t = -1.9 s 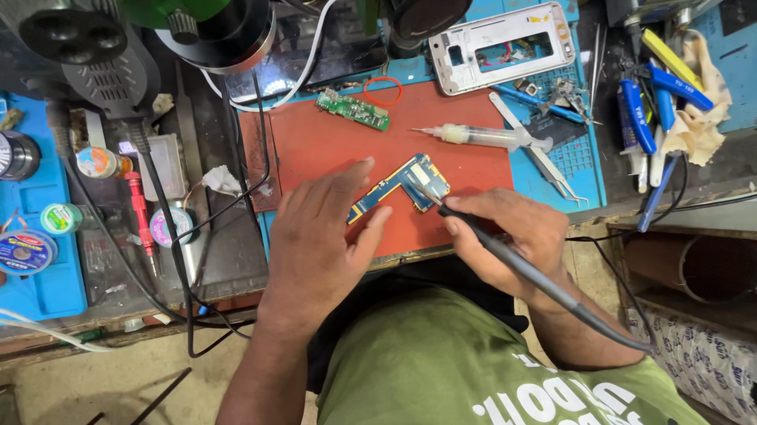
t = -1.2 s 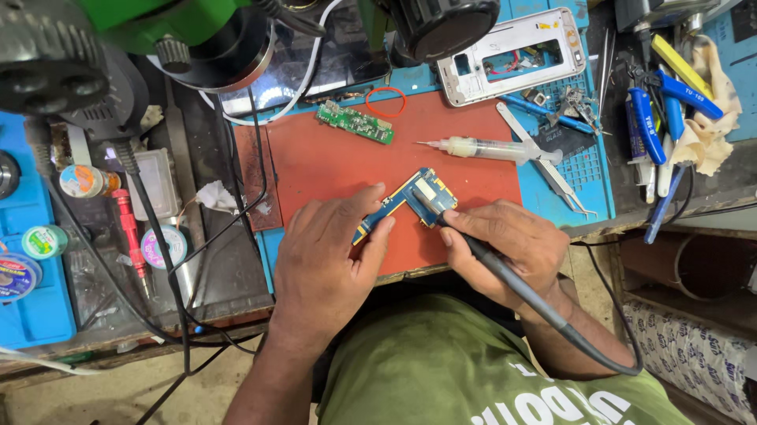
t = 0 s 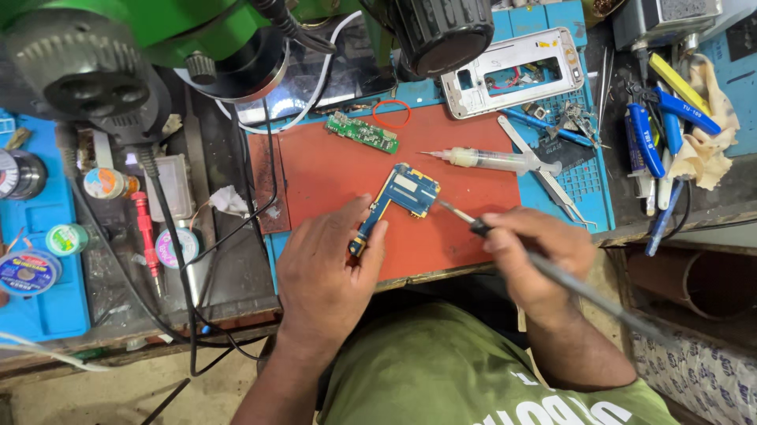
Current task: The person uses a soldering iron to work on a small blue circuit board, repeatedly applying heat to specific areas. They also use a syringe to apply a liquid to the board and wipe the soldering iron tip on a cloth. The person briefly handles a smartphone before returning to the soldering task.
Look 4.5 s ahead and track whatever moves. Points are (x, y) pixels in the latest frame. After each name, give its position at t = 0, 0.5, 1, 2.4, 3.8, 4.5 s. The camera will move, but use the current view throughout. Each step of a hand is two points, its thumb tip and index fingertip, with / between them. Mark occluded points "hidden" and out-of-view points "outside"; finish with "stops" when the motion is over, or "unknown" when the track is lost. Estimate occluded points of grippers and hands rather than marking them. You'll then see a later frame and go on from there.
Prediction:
soldering iron with grey-black handle: (532, 256) (570, 234) (515, 274) (511, 269) (596, 209) (568, 222)
blue L-shaped circuit board: (400, 196) (409, 201) (420, 216) stops
clear plastic syringe: (491, 161) (491, 161) (491, 161) (491, 161) (514, 205) (497, 213)
left hand: (382, 229)/(365, 200) (409, 275)/(366, 151) (410, 246)/(382, 165) (408, 233)/(381, 170) (404, 233)/(383, 151) (404, 235)/(385, 153)
right hand: (494, 232)/(490, 217) (559, 205)/(531, 208) (470, 252)/(472, 234) (470, 249)/(473, 233) (551, 215)/(593, 198) (532, 209)/(571, 202)

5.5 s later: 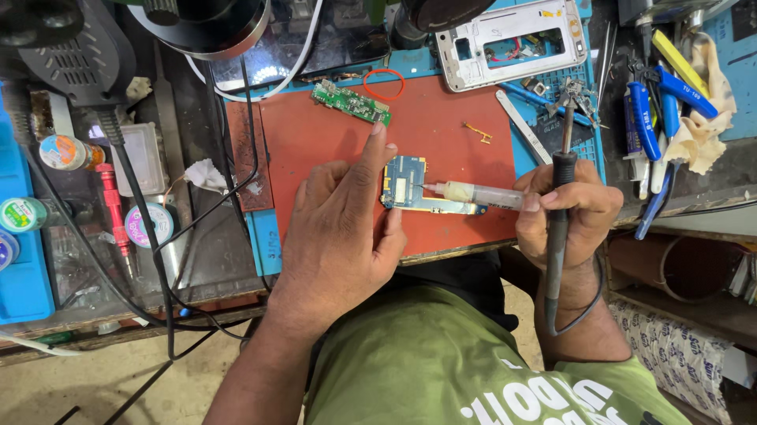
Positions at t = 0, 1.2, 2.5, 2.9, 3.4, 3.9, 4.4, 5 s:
soldering iron with grey-black handle: (558, 213) (554, 213) (708, 137) (536, 265) (502, 242) (500, 240) (501, 238) (531, 225)
blue L-shaped circuit board: (413, 190) (413, 190) (388, 189) (399, 193) stops
clear plastic syringe: (490, 196) (491, 189) (610, 95) stops
left hand: (395, 214)/(374, 124) (395, 213)/(376, 124) (369, 211)/(362, 123) (372, 206)/(382, 120) (374, 210)/(378, 118) stops
right hand: (527, 193)/(556, 187) (518, 202)/(553, 188) (659, 114)/(706, 98) (494, 249)/(503, 222) (460, 229)/(466, 202) (462, 227)/(466, 201) (462, 228)/(468, 202) (491, 209)/(494, 190)

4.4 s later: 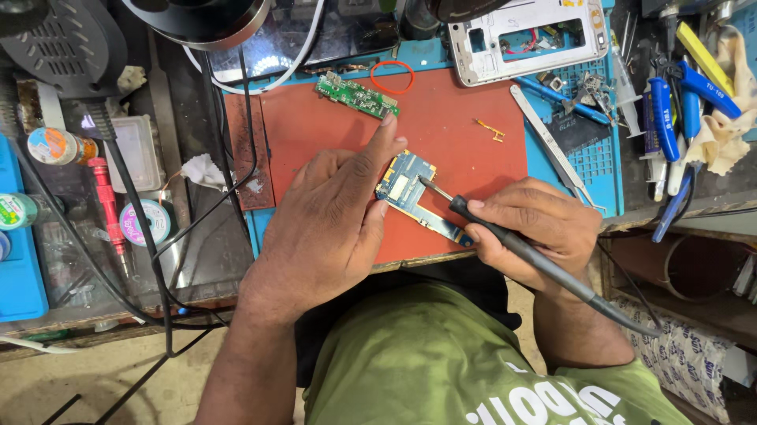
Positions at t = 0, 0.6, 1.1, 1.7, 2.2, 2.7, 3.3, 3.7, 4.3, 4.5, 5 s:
soldering iron with grey-black handle: (511, 241) (543, 228) (707, 111) outside (544, 255) (368, 275) (364, 271) (364, 269) (405, 286) (457, 295) (548, 242)
left hand: (379, 208)/(386, 111) (383, 210)/(382, 111) (564, 330)/(596, 299) (565, 343)/(608, 316) (329, 263)/(339, 251) (258, 218)/(239, 198) (260, 218)/(247, 198) (261, 219)/(249, 197) (259, 220)/(247, 200) (254, 223)/(242, 208) (380, 221)/(371, 157)
right hand: (471, 229)/(478, 202) (502, 211)/(505, 190) (739, 41)/(681, 34) outside (522, 224)/(512, 204) (327, 251)/(316, 227) (325, 246)/(314, 224) (324, 247)/(312, 224) (372, 259)/(368, 245) (426, 274)/(424, 270) (501, 220)/(509, 200)

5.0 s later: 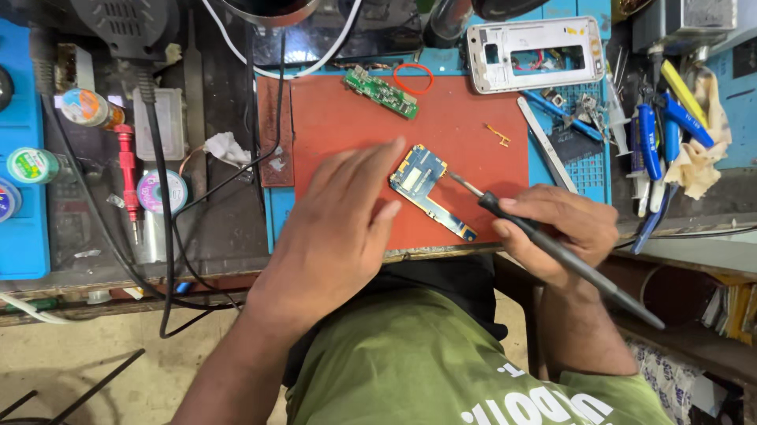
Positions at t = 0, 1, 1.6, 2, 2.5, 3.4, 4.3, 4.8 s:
soldering iron with grey-black handle: (544, 242) (510, 249) (513, 246) (524, 237) (523, 235) (518, 239) (512, 245) (512, 243)
left hand: (392, 208)/(392, 146) (401, 202)/(409, 115) stops
right hand: (501, 220)/(510, 201) (470, 232)/(473, 213) (473, 227)/(479, 207) (478, 221)/(486, 201) (478, 217)/(486, 195) (475, 228)/(481, 204) stops

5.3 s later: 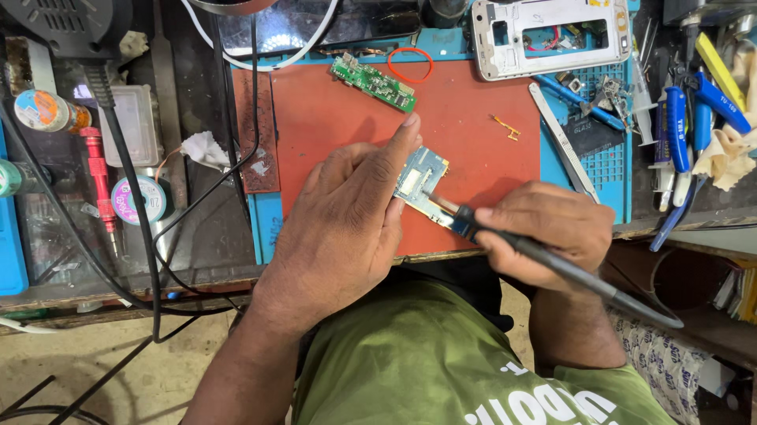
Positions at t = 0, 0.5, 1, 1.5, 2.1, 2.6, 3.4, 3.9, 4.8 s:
soldering iron with grey-black handle: (524, 246) (531, 241) (534, 237) (531, 235) (536, 234) (525, 244) (518, 250) stops

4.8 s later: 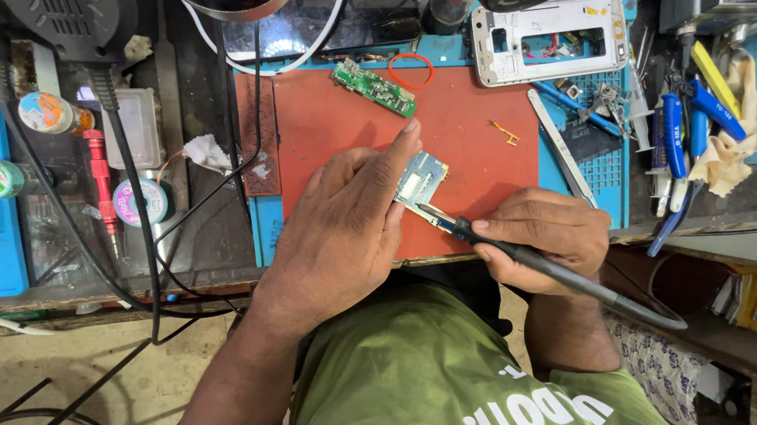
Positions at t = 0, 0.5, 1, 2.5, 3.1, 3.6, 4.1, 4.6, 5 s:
soldering iron with grey-black handle: (519, 254) (517, 253) (524, 256) (537, 274) (529, 270) (533, 269) (528, 272) stops
left hand: (397, 211)/(408, 123) (398, 211)/(408, 125) (398, 210)/(407, 124) (423, 238)/(381, 117) (419, 231)/(383, 114) stops
right hand: (478, 237)/(484, 214) (477, 238)/(482, 214) (481, 239)/(487, 216) (492, 238)/(500, 226) (481, 239)/(490, 222) (480, 243)/(489, 223) stops

